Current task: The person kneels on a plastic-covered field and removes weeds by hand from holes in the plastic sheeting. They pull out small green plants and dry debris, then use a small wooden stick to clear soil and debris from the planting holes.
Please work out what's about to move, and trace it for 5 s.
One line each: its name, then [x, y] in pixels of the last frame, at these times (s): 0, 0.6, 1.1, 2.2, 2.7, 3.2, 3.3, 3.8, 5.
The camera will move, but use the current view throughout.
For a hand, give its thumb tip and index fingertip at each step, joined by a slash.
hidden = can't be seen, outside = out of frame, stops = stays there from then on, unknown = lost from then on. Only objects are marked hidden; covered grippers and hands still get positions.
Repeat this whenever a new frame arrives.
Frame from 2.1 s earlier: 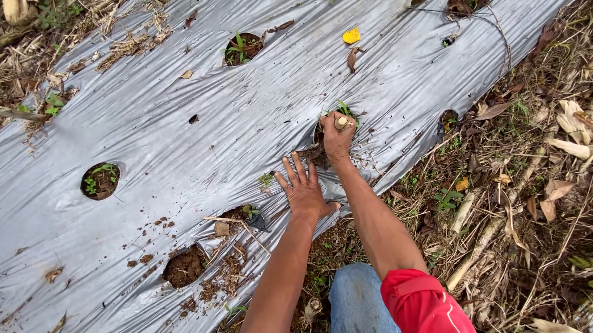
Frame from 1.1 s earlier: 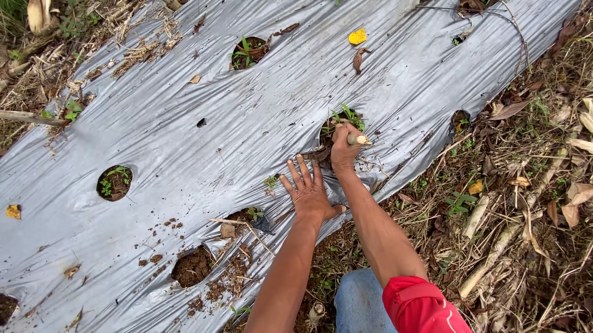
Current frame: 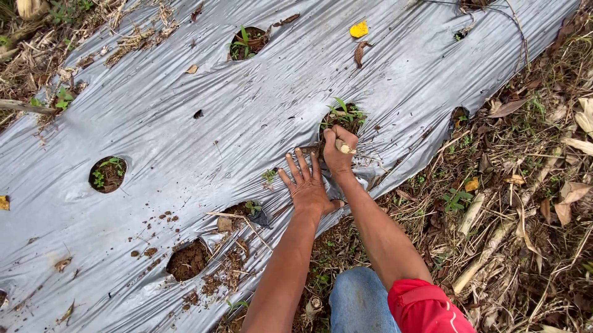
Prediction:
pale cut corn stalk stub: [343, 147] [311, 139] [371, 138] [352, 144] [391, 124] [449, 159] [457, 154] [441, 177] [441, 177]
small green grassy weed clump: [346, 111] [346, 111] [346, 111] [346, 111] [346, 111] [346, 111] [346, 111] [333, 110] hidden
right hand: [330, 126]/[331, 144] [309, 141]/[313, 145] [349, 123]/[349, 134] [342, 124]/[342, 144] [367, 123]/[371, 142] [420, 149]/[416, 164] [435, 156]/[463, 153] [324, 128]/[339, 107] [321, 145]/[316, 139]

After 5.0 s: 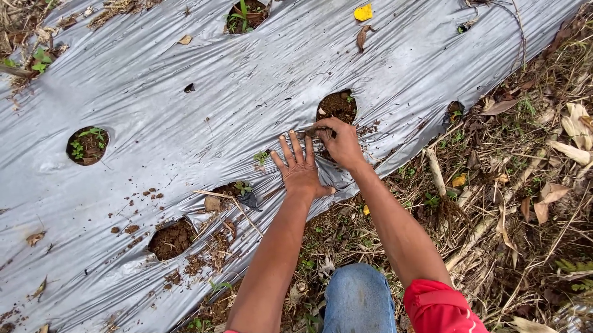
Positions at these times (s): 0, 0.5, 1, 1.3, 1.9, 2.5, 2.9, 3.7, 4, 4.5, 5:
short dry corn stalk stub: [299, 290] [299, 290] [299, 290] [299, 290] [299, 290] [280, 286] [267, 284] [455, 223] stops
silver plastic mulch sheet: [222, 117] [222, 117] [222, 117] [222, 117] [222, 117] [222, 117] [222, 117] [218, 142] [224, 138] [226, 132] [207, 131]
left hand: [334, 191]/[306, 139] [334, 192]/[305, 139] [324, 190]/[306, 138] [274, 228]/[268, 202] [193, 302]/[191, 284] outside outside/[239, 319] outside outside outside outside
right hand: [318, 132]/[314, 126] [399, 188]/[421, 166] [336, 148]/[333, 145] [334, 149]/[333, 148] [236, 278]/[235, 271] [258, 319]/[261, 311] outside/[242, 312] [283, 225]/[294, 223] [317, 243]/[320, 244] [325, 240]/[330, 240] [252, 226]/[250, 211]

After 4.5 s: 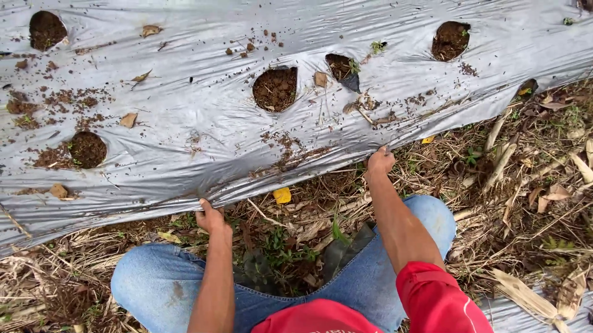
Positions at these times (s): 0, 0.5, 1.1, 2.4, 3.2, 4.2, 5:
silver plastic mulch sheet: [320, 32] [327, 6] stops
left hand: [202, 202]/[208, 206] [222, 192]/[206, 191] [306, 151]/[254, 124] [311, 150]/[251, 127] [310, 150]/[251, 127] [310, 150]/[251, 126] [304, 153]/[254, 125]
right hand: [383, 148]/[381, 153] [366, 87]/[372, 71] [343, 78]/[342, 77] [302, 79]/[304, 78] [302, 78]/[304, 76] [302, 77]/[304, 76] [310, 73]/[312, 73]

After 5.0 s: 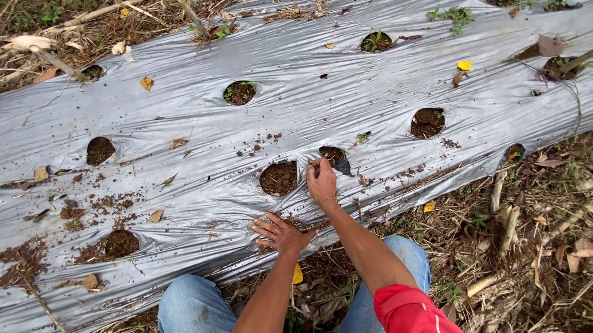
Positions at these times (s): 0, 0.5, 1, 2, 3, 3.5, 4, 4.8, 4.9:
left hand: [314, 235]/[267, 214] [315, 235]/[264, 215] [316, 236]/[264, 216] [277, 243]/[249, 222] [251, 239]/[249, 232] [252, 239]/[250, 232] [250, 240]/[251, 232] [276, 301]/[270, 301] outside
right hand: [312, 167]/[313, 167] [425, 201]/[420, 197] [389, 197]/[385, 195] [397, 208]/[394, 205] [377, 195]/[373, 194] [358, 196]/[357, 196] [347, 197]/[349, 199] [390, 306]/[389, 319] outside

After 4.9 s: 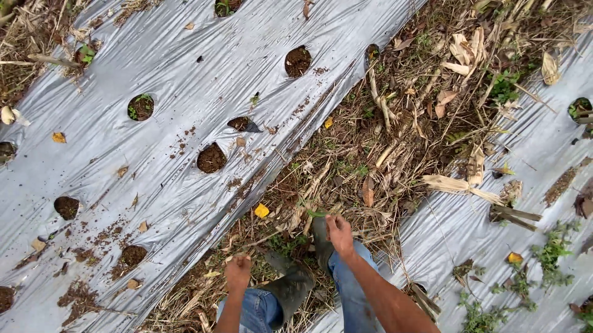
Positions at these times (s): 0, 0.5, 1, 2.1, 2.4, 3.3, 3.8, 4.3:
broad brown dead leaf: outside outside outside outside outside outside outside [418, 7]
left hand: [248, 257]/[248, 259] [246, 291]/[241, 288] [306, 268]/[305, 267] [389, 77]/[384, 84] outside outside outside outside
right hand: [327, 216]/[331, 226] [417, 253]/[413, 261] [406, 210]/[402, 223] outside outside outside outside outside

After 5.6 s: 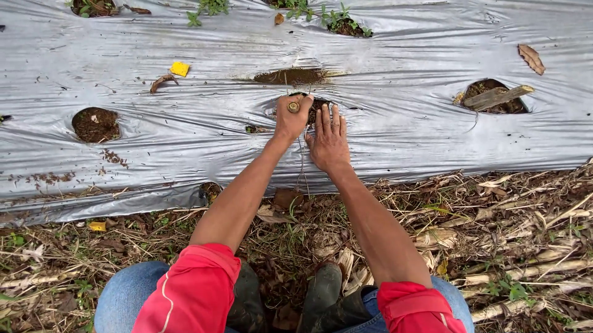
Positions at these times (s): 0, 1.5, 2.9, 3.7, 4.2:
greenish-brown corn stalk stub: [294, 107] [269, 104] [285, 108] [262, 116] [297, 259]
left hand: [311, 93]/[296, 109] [276, 86]/[270, 94] [300, 95]/[301, 112] [283, 93]/[281, 119] [314, 224]/[303, 212]
right hand: [306, 135]/[318, 111] [307, 134]/[317, 111] [308, 135]/[318, 111] [312, 148]/[318, 120] [317, 146]/[318, 124]

